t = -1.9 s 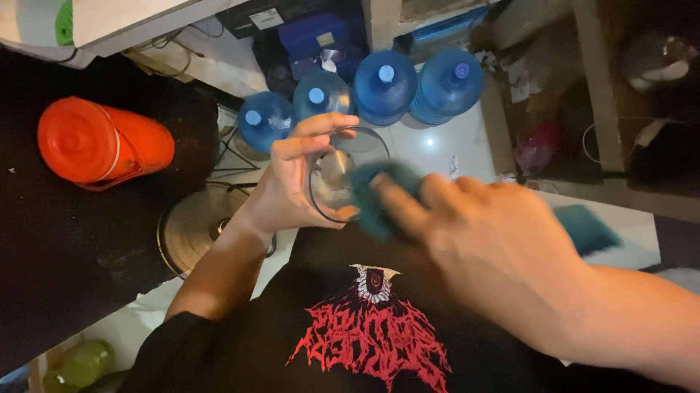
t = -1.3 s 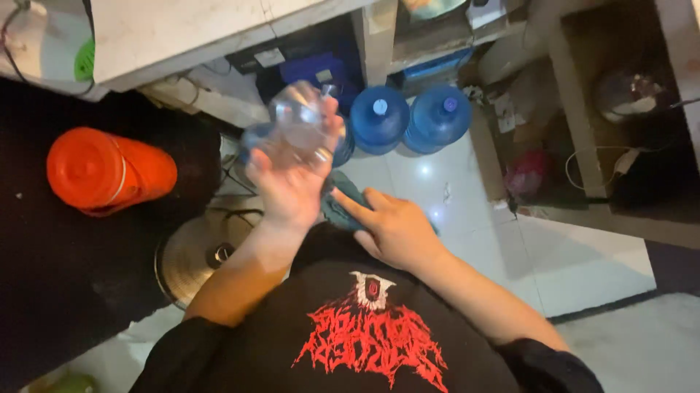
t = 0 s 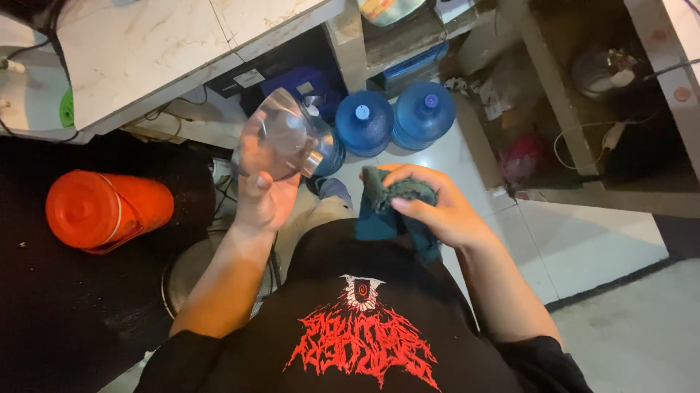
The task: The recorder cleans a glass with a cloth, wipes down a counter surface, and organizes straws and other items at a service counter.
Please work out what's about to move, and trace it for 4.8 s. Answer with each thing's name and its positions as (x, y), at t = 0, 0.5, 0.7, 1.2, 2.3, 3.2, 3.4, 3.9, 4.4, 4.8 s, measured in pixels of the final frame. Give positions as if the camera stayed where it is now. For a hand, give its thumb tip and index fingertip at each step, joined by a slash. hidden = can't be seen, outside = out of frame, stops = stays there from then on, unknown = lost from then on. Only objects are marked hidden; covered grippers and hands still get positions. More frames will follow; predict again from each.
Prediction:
clear plastic grinder hopper cup: (283, 135) (276, 151) (273, 142) (267, 107) (294, 102) (283, 121) (279, 115) (290, 107) (291, 113) (294, 118)
dark green cloth: (394, 212) (450, 238) (448, 231) (362, 178) (341, 135) (342, 178) (375, 174) (334, 139) (333, 145) (338, 151)
left hand: (265, 179)/(263, 112) (256, 185)/(290, 119) (228, 159)/(278, 100) (140, 88)/(229, 63) (198, 90)/(236, 75) (203, 136)/(164, 49) (185, 129)/(154, 41) (201, 107)/(218, 75) (219, 120)/(203, 75) (207, 124)/(209, 81)
right hand: (394, 205)/(385, 188) (480, 204)/(399, 144) (434, 187)/(377, 134) (294, 132)/(296, 124) (265, 116)/(233, 79) (247, 125)/(244, 115) (239, 97)/(243, 101) (249, 117)/(227, 93) (238, 135)/(212, 89) (260, 118)/(239, 96)

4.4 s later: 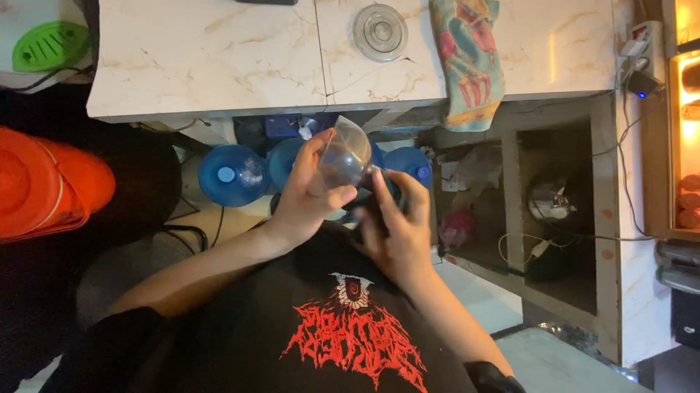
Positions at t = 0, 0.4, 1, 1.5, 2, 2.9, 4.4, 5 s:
clear plastic grinder hopper cup: (343, 155) (348, 163) (343, 162) (360, 170) (312, 99) (339, 85) (449, 162) (388, 179)
dark green cloth: (380, 202) (375, 206) (363, 215) (504, 229) (514, 189) (572, 75) stops
left hand: (349, 191)/(332, 133) (347, 199)/(340, 143) (344, 194)/(327, 138) (379, 192)/(381, 127) (360, 135)/(349, 61) (296, 214)/(275, 208) (292, 120)/(362, 101) (323, 111)/(393, 104)
right hand: (362, 210)/(376, 176) (393, 204)/(393, 186) (364, 213)/(380, 175) (468, 206)/(445, 193) (498, 177)/(510, 168) (453, 247)/(448, 242) (397, 197)/(460, 120) (356, 201)/(400, 128)

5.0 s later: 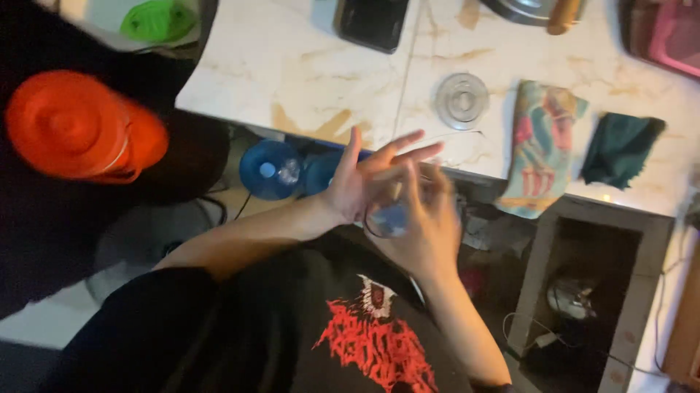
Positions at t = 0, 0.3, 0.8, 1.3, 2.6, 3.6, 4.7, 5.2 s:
clear plastic grinder hopper cup: (398, 203) (365, 201) (365, 195) (342, 165) (419, 170) (494, 118) (466, 134) (450, 138)
left hand: (347, 130)/(416, 137) (332, 120)/(391, 144) (358, 231)/(380, 155) (383, 210)/(363, 140) (363, 181)/(385, 173) (377, 214)/(384, 206) (459, 173)/(466, 103) (463, 171)/(470, 106)
right hand: (362, 223)/(418, 162) (344, 211)/(387, 155) (350, 228)/(392, 151) (443, 117)/(434, 100) (397, 179)/(441, 149) (492, 137)/(550, 115) (490, 159)/(548, 118) (488, 150)/(548, 111)

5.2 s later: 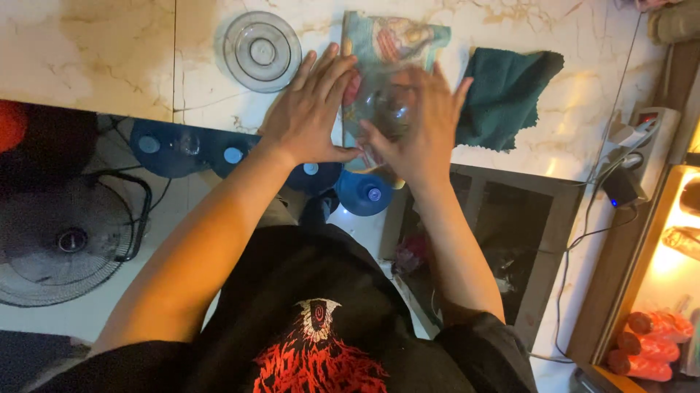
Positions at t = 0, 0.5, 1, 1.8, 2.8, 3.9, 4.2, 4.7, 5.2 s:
clear plastic grinder hopper cup: (392, 111) (468, 109) (442, 140) (443, 154) (442, 161) (131, 271) (131, 263) (210, 260) (177, 221)
left hand: (358, 150)/(350, 66) (359, 148)/(350, 64) (363, 139)/(351, 55) (369, 134)/(356, 54) (372, 132)/(364, 54) (210, 283)/(181, 203) (212, 277)/(171, 236) (238, 280)/(242, 180) (204, 258)/(225, 156)
right hand: (368, 121)/(427, 65) (498, 125)/(450, 92) (483, 140)/(407, 123) (479, 144)/(399, 137) (480, 148)/(396, 137) (278, 291)/(274, 288) (277, 260)/(283, 257) (441, 251)/(415, 265) (424, 244)/(398, 266)

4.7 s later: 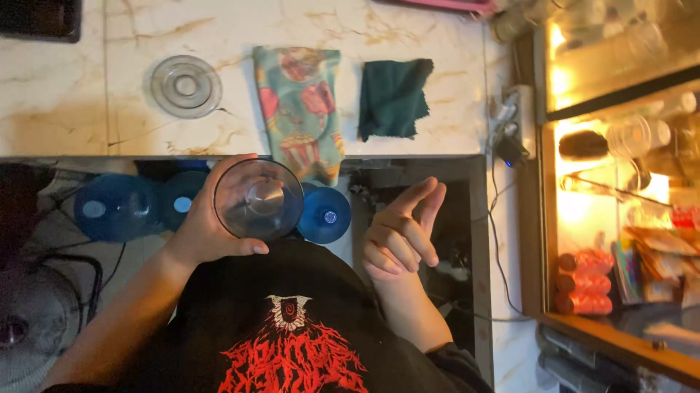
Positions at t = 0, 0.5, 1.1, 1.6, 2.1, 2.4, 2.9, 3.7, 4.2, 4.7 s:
clear plastic grinder hopper cup: (259, 200) (210, 162) (80, 121) (75, 102) (87, 60) stops
dark green cloth: (394, 98) (394, 98) (394, 98) (394, 98) (394, 98) (394, 98) (394, 98) (394, 98) (423, 137) (293, 191)
round clear plastic lid: (186, 86) (186, 86) (186, 86) (252, 89) (242, 137) (167, 177) (259, 196) (258, 224) (227, 217) (244, 189)
left hand: (262, 252)/(254, 157) (225, 236)/(232, 141) (158, 186)/(150, 116) (165, 167)/(139, 97) (167, 123)/(97, 48) (182, 230)/(191, 163) (251, 225)/(266, 183) (227, 240)/(236, 194) (182, 210)/(230, 174) (214, 168)/(279, 152)
right hand: (439, 184)/(430, 177) (430, 168)/(423, 167) (236, 194)/(244, 204) (248, 117)/(281, 71) (254, 166)/(285, 127) (201, 230)/(236, 171) (246, 224)/(285, 175) (389, 153)/(401, 127) (440, 141)/(438, 138) (331, 203)/(334, 184)

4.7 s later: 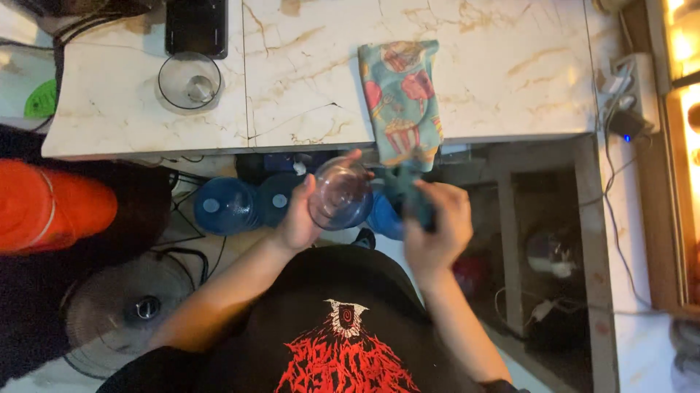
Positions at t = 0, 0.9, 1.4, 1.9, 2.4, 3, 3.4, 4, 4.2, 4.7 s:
dark green cloth: (408, 194) (306, 224) (338, 240) (241, 221) (205, 203) (264, 257) (261, 199) (323, 226) (392, 191) (463, 94)
round clear plastic lid: (340, 193) (283, 190) (227, 177) (236, 179) (168, 177) (233, 209) (281, 187) (274, 186) (257, 177) (158, 107)
left hand: (304, 174)/(356, 155) (273, 209)/(316, 160) (198, 164)/(273, 133) (233, 173)/(294, 158) (177, 198)/(223, 149) (230, 245)/(268, 206) (266, 163)/(313, 169) (279, 206)/(304, 161) (281, 198)/(276, 153) (210, 119)/(152, 77)
right hand: (410, 204)/(417, 186) (314, 232)/(308, 223) (366, 230)/(363, 216) (256, 272)/(242, 212) (190, 234)/(225, 169) (276, 214)/(261, 218) (248, 231)/(261, 187) (326, 241)/(315, 222) (409, 184)/(408, 186) (395, 140)/(394, 99)

